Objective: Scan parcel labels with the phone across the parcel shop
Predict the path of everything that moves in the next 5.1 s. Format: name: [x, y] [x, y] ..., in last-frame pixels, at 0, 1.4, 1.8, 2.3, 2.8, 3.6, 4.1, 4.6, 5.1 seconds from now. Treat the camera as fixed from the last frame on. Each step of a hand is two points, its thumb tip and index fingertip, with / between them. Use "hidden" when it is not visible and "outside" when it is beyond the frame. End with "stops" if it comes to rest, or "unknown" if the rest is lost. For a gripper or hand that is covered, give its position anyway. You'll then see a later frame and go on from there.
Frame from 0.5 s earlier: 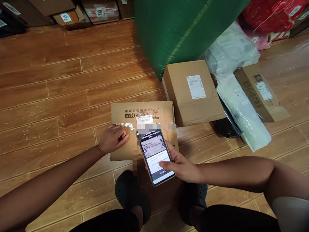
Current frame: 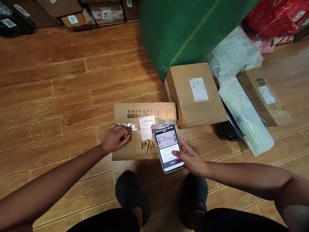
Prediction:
light-cased smartphone with scanning app: [169, 149] [174, 141] [174, 142] [173, 142] [172, 142] [171, 141] stops
right hand: [171, 152]/[168, 140] [177, 148]/[175, 135] [177, 149]/[174, 135] [178, 158]/[174, 136] [177, 161]/[173, 136] [176, 158]/[172, 135] stops

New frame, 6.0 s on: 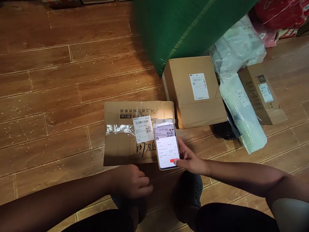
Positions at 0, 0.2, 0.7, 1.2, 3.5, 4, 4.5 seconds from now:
light-cased smartphone with scanning app: [167, 146] [166, 145] [226, 146] hidden hidden hidden hidden
left hand: [146, 189]/[141, 190] [133, 224]/[132, 221] unknown
right hand: [172, 163]/[168, 137] [173, 163]/[167, 136] [250, 179]/[219, 133] unknown

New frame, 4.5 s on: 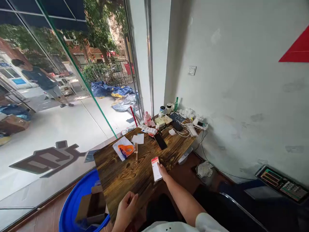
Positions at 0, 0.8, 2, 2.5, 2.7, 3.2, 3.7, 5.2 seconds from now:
light-cased smartphone with scanning app: [156, 169] [158, 150] stops
black smartphone: [160, 140] [161, 138] [162, 140] [162, 139] [161, 138] [161, 137] [161, 136] [163, 132]
left hand: [137, 194]/[133, 204] [166, 132]/[163, 136] [163, 131]/[157, 133] [163, 133]/[157, 133] [163, 133]/[156, 133] [166, 135]/[155, 135] [168, 134]/[155, 135] [165, 131]/[158, 132]
right hand: [157, 162]/[157, 161] [165, 137]/[165, 130] [165, 132]/[161, 131] [164, 129]/[160, 131] [166, 133]/[160, 129] [167, 133]/[160, 129] [167, 131]/[160, 128] [169, 129]/[165, 125]

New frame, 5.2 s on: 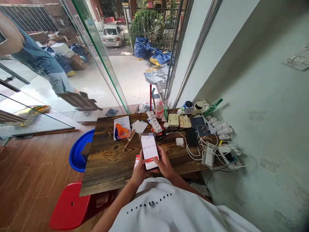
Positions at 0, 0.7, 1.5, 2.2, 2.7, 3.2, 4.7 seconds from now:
light-cased smartphone with scanning app: [137, 161] [140, 166] [140, 164] [139, 157] [144, 163] [128, 170] outside
black smartphone: [150, 151] [159, 145] [161, 142] stops
left hand: [147, 159]/[144, 147] [148, 155]/[145, 151] [143, 175]/[134, 164] [133, 166]/[134, 153] [144, 171]/[138, 159] [133, 188]/[117, 167] outside
right hand: [155, 159]/[156, 146] [155, 155]/[162, 143] [159, 148]/[166, 141] [137, 148]/[135, 149] [141, 147]/[140, 154] [132, 167]/[125, 164] outside

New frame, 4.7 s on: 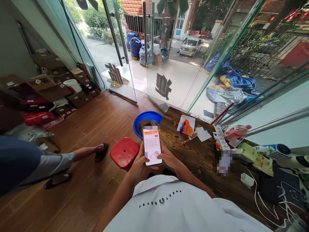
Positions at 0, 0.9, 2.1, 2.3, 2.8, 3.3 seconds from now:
light-cased smartphone with scanning app: [152, 146] [158, 140] [178, 155] [176, 158] [146, 164] [21, 208]
left hand: [150, 161]/[144, 139] [162, 152]/[147, 137] [185, 171]/[163, 152] [182, 175]/[161, 155] [149, 181]/[133, 160] outside/[15, 200]
right hand: [158, 158]/[153, 142] [167, 144]/[156, 134] [179, 144]/[174, 149] [179, 146]/[173, 151] [148, 153]/[143, 156] [25, 195]/[19, 197]

